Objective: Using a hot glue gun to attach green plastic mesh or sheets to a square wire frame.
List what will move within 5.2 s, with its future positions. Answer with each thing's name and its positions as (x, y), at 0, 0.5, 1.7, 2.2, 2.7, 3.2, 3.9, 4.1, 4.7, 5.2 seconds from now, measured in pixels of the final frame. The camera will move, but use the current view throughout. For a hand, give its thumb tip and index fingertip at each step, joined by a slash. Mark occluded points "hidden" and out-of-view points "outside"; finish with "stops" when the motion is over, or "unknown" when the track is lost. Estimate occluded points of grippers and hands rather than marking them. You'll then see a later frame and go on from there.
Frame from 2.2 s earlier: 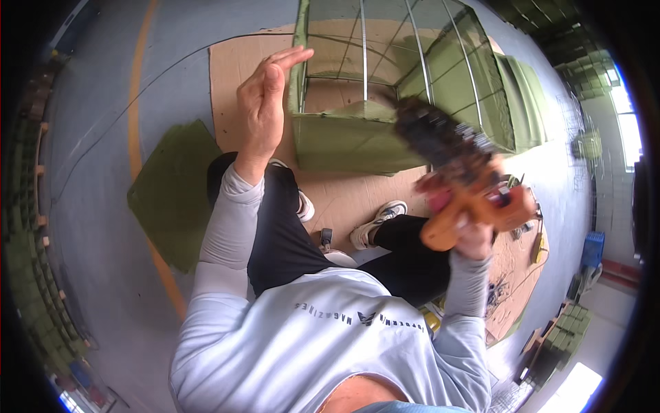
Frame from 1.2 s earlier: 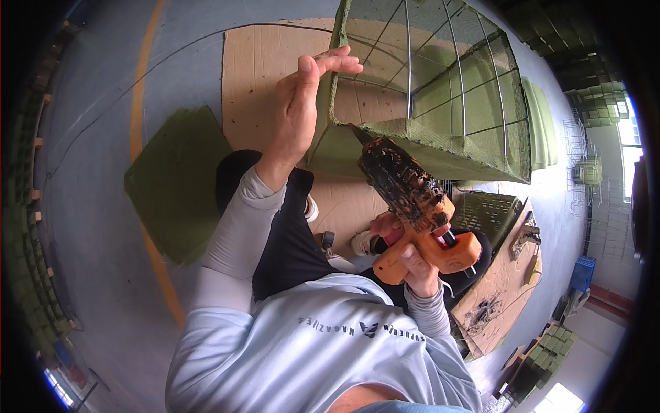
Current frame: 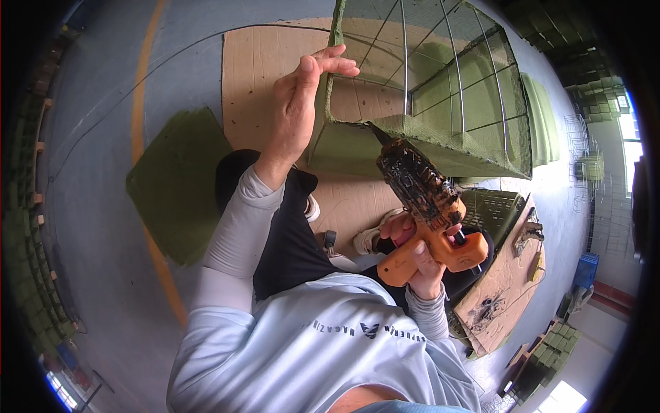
orange hot glue gun: (429, 206) (438, 213) (443, 211) (447, 222) (433, 212) (423, 206) (392, 195) (391, 196) (423, 208) (416, 205)
left hand: (305, 57)/(353, 67) (335, 110)/(344, 103) (345, 122)/(345, 114) (351, 112)/(351, 110) (338, 40)/(344, 51) (336, 39)/(356, 61) (318, 33)/(350, 56) stops
right hand: (416, 250)/(402, 220) (426, 253)/(416, 226) (428, 245)/(419, 220) (429, 247)/(422, 229) (413, 240)/(408, 225) (401, 234)/(395, 221) (369, 229)/(367, 214) (371, 230)/(366, 221) (402, 236)/(396, 220) (390, 235)/(387, 222)

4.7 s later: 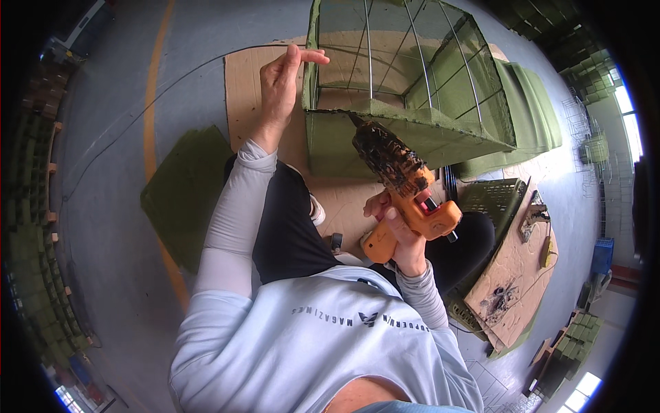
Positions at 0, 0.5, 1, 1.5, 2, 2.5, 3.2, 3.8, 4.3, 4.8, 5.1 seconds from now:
orange hot glue gun: (404, 183) (397, 181) (424, 190) (428, 192) (415, 188) (438, 193) (459, 199) (473, 204) (488, 205) (493, 207) (479, 204)
right hand: (387, 211)/(381, 197) (376, 211)/(372, 200) (407, 215)/(402, 203) (409, 216)/(404, 204) (397, 213)/(392, 203) (421, 216)/(417, 201) (445, 216)/(439, 205) (455, 218)/(453, 206) (476, 216)/(466, 208) (480, 216)/(472, 207) (466, 216)/(459, 207)

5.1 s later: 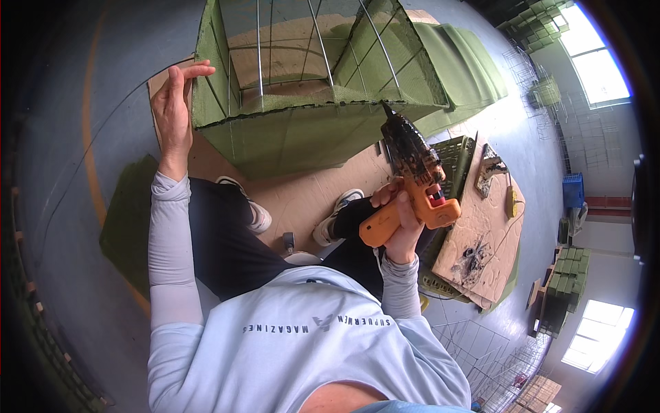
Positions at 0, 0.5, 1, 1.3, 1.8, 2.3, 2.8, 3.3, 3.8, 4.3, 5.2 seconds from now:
orange hot glue gun: (416, 176) (396, 176) (370, 176) (384, 176) (358, 176) (391, 175) (420, 174) (438, 173) stops
right hand: (402, 192)/(394, 183) (379, 198)/(375, 184) (353, 205)/(349, 189) (363, 204)/(360, 190) (342, 205)/(336, 193) (374, 199)/(369, 187) (406, 191)/(399, 181) (420, 188)/(420, 176) (423, 189)/(420, 174) (428, 186)/(423, 171) (427, 186)/(420, 176)

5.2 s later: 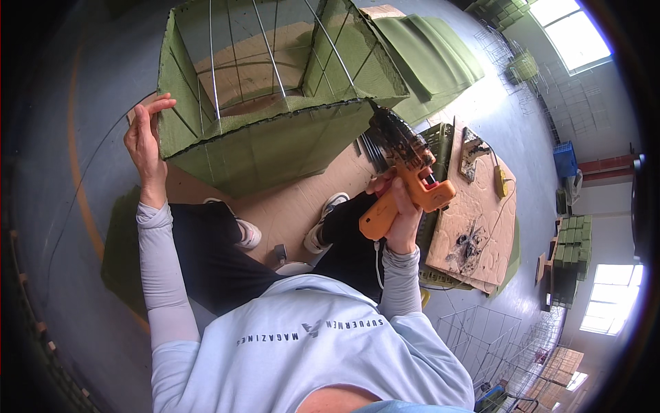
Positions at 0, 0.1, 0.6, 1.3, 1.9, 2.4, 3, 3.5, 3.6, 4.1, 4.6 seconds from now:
orange hot glue gun: (408, 165) (414, 165) (427, 161) (439, 157) (442, 154) (435, 158) (435, 157) (431, 160) (441, 154) (438, 156) (420, 163)
right hand: (398, 180)/(391, 170) (401, 178)/(394, 169) (414, 172)/(413, 163) (427, 165)/(421, 161) (431, 163)/(422, 159) (421, 170)/(417, 163) (418, 170)/(416, 163) (416, 172)/(413, 161) (425, 166)/(423, 156) (426, 169)/(421, 157) (410, 174)/(404, 166)

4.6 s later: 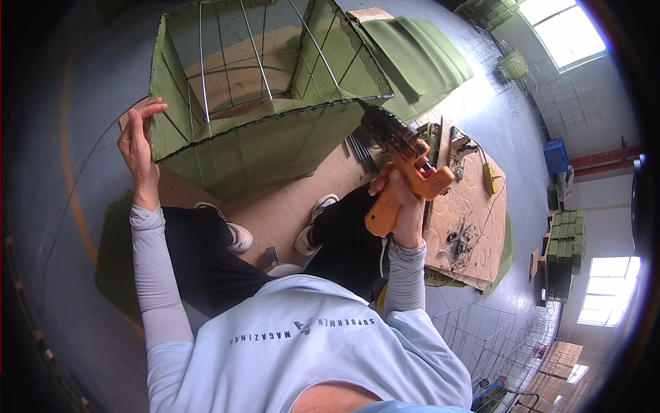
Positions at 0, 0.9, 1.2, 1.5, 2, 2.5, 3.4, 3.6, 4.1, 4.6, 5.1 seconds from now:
orange hot glue gun: (406, 161) (427, 156) (407, 160) (438, 171) (479, 190) (467, 172) stops
green mesh sheet: (114, 256) (114, 256) (114, 256) (114, 256) (114, 256) (114, 256) (142, 270) (142, 269) (139, 269) (127, 279) (127, 303)
left hand: (130, 111)/(160, 106) (129, 112)/(160, 107) (129, 112)/(159, 107) (129, 113)/(159, 108) (109, 122)/(137, 109) (106, 218)/(114, 214) (195, 260)/(183, 261) (196, 262)/(183, 262) (188, 256)/(178, 255) (158, 268)/(159, 267) (183, 302)/(182, 300)
right hand: (396, 172)/(390, 164) (417, 166)/(412, 157) (397, 173)/(392, 162) (437, 177)/(421, 165) (482, 188)/(476, 186) (468, 169)/(465, 170) (470, 124)/(471, 126) (430, 127)/(431, 132) (333, 159)/(335, 159) (144, 260)/(147, 249) (155, 275)/(156, 268)

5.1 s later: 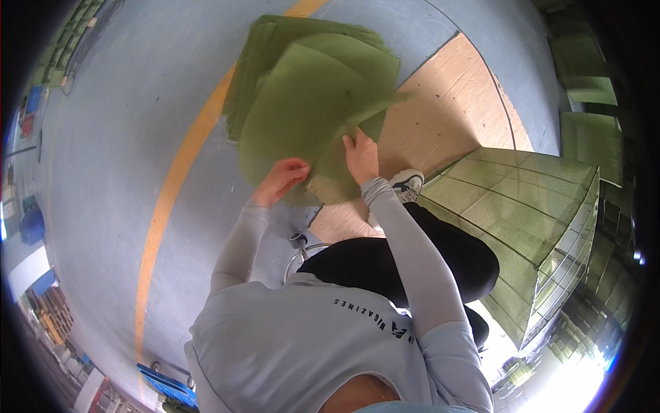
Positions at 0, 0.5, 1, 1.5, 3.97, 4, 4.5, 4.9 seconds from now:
green mesh sheet: (309, 119) (245, 208) (285, 394) (439, 300) (553, 394) (543, 400) (525, 407) (552, 396)
left hand: (304, 172)/(305, 169) (197, 221)/(191, 214) (241, 156)/(219, 110) (290, 146)/(322, 143) unknown
right hand: (338, 138)/(343, 134) (321, 134)/(318, 129) (389, 97)/(384, 86) (524, 105)/(516, 82) outside/(511, 411) outside/(500, 410) (484, 376)/(472, 371) (492, 357)/(470, 359)

